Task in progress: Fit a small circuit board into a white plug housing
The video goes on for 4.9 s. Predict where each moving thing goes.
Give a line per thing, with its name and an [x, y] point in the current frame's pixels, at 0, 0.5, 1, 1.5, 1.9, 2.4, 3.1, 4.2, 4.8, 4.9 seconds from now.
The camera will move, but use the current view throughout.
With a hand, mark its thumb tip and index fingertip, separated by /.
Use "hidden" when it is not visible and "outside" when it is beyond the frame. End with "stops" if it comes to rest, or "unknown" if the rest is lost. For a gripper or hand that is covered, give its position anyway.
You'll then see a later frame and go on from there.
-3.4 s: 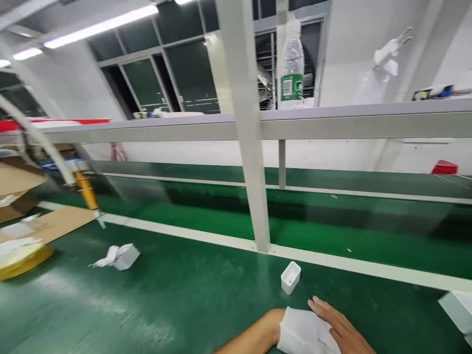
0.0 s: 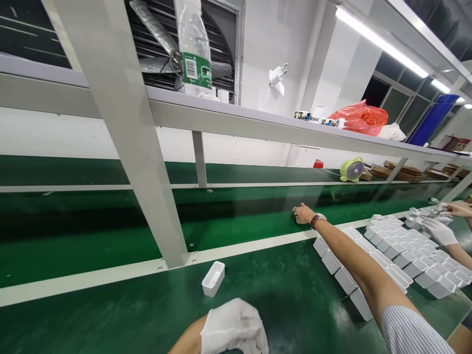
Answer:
white plug housing: [213, 279] [213, 279] [213, 279] [213, 279] [213, 279] [219, 282] [227, 285] [240, 301] stops
small circuit board with wired white plug cap: [296, 213] [264, 304] [271, 318] [265, 325] [259, 328] [253, 323] [264, 307] [263, 304] stops
left hand: [263, 322]/[265, 350] [263, 333]/outside [266, 316]/[260, 275] [260, 306]/[259, 276] [259, 310]/[260, 280] [244, 292]/[229, 259] [232, 299]/[230, 272] [244, 309]/[249, 276] stops
right hand: [292, 219]/[293, 214] [261, 305]/[255, 272] [282, 308]/[274, 287] [277, 306]/[274, 287] [274, 307]/[268, 282] [267, 314]/[251, 280] [271, 305]/[259, 279] [271, 306]/[262, 283] stops

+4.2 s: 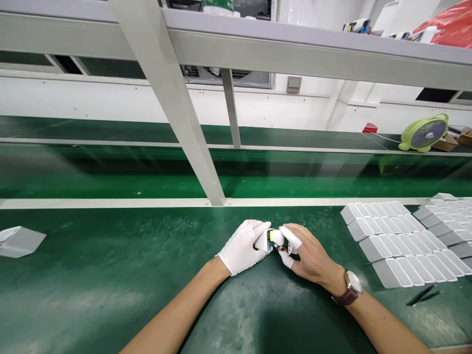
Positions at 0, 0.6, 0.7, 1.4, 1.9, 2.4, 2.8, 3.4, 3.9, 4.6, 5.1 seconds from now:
small circuit board with wired white plug cap: [275, 239] [275, 239] [275, 239] [272, 252] [262, 234] [260, 229] [259, 233] [254, 233] [255, 231] [256, 232] [259, 231]
left hand: [266, 246]/[272, 224] [266, 245]/[271, 226] [266, 246]/[271, 226] [274, 252]/[278, 234] [270, 240]/[266, 218] [266, 236]/[268, 227] [269, 238]/[268, 232] [266, 246]/[266, 232] [260, 248]/[266, 229] [243, 216]/[253, 211] [238, 212]/[247, 212]
right hand: [288, 250]/[281, 230] [286, 249]/[280, 231] [287, 249]/[279, 231] [280, 263]/[281, 232] [279, 252]/[269, 240] [276, 254]/[267, 244] [276, 254]/[266, 248] [273, 250]/[262, 235] [278, 250]/[266, 241] [274, 249]/[263, 240] [270, 249]/[259, 240]

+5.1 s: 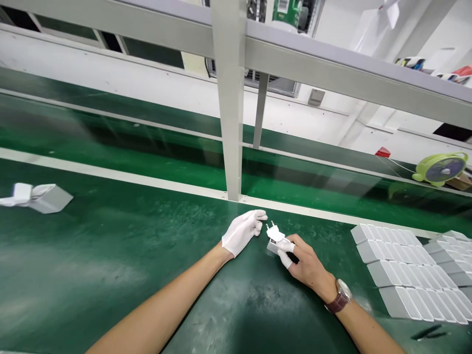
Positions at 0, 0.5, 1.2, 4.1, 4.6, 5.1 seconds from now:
white plug housing: [277, 247] [285, 240] [285, 240] hidden [89, 185] [89, 185]
small circuit board with wired white plug cap: [275, 235] [292, 225] [291, 221] hidden [60, 177] [60, 177]
left hand: [259, 212]/[265, 214] [273, 235]/[268, 217] [285, 253]/[280, 224] unknown
right hand: [283, 255]/[274, 244] [292, 242]/[285, 236] [294, 242]/[287, 236] unknown

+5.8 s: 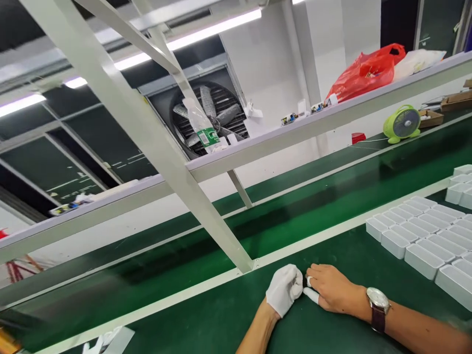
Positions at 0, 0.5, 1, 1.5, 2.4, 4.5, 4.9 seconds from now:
left hand: [298, 272]/[300, 287] [303, 277]/[302, 296] [303, 276]/[304, 290] [303, 277]/[306, 289] [303, 276]/[308, 284] [289, 271]/[292, 290] [274, 255]/[276, 280]
right hand: [312, 293]/[313, 294] [310, 301]/[305, 289] [310, 298]/[303, 288] [311, 299]/[305, 289] [323, 295]/[304, 280] [320, 294]/[302, 280] [311, 285]/[306, 276]

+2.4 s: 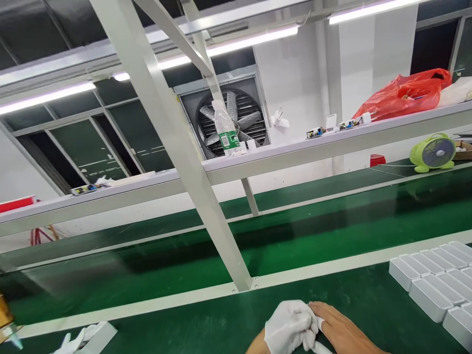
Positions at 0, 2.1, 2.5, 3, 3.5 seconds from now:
left hand: [310, 314]/[314, 324] [294, 301]/[294, 326] [277, 277]/[276, 309] [279, 278]/[280, 310] outside
right hand: [330, 341]/[308, 315] [327, 340]/[306, 316] [317, 326]/[311, 311] [317, 325]/[315, 315] [316, 333]/[306, 314]

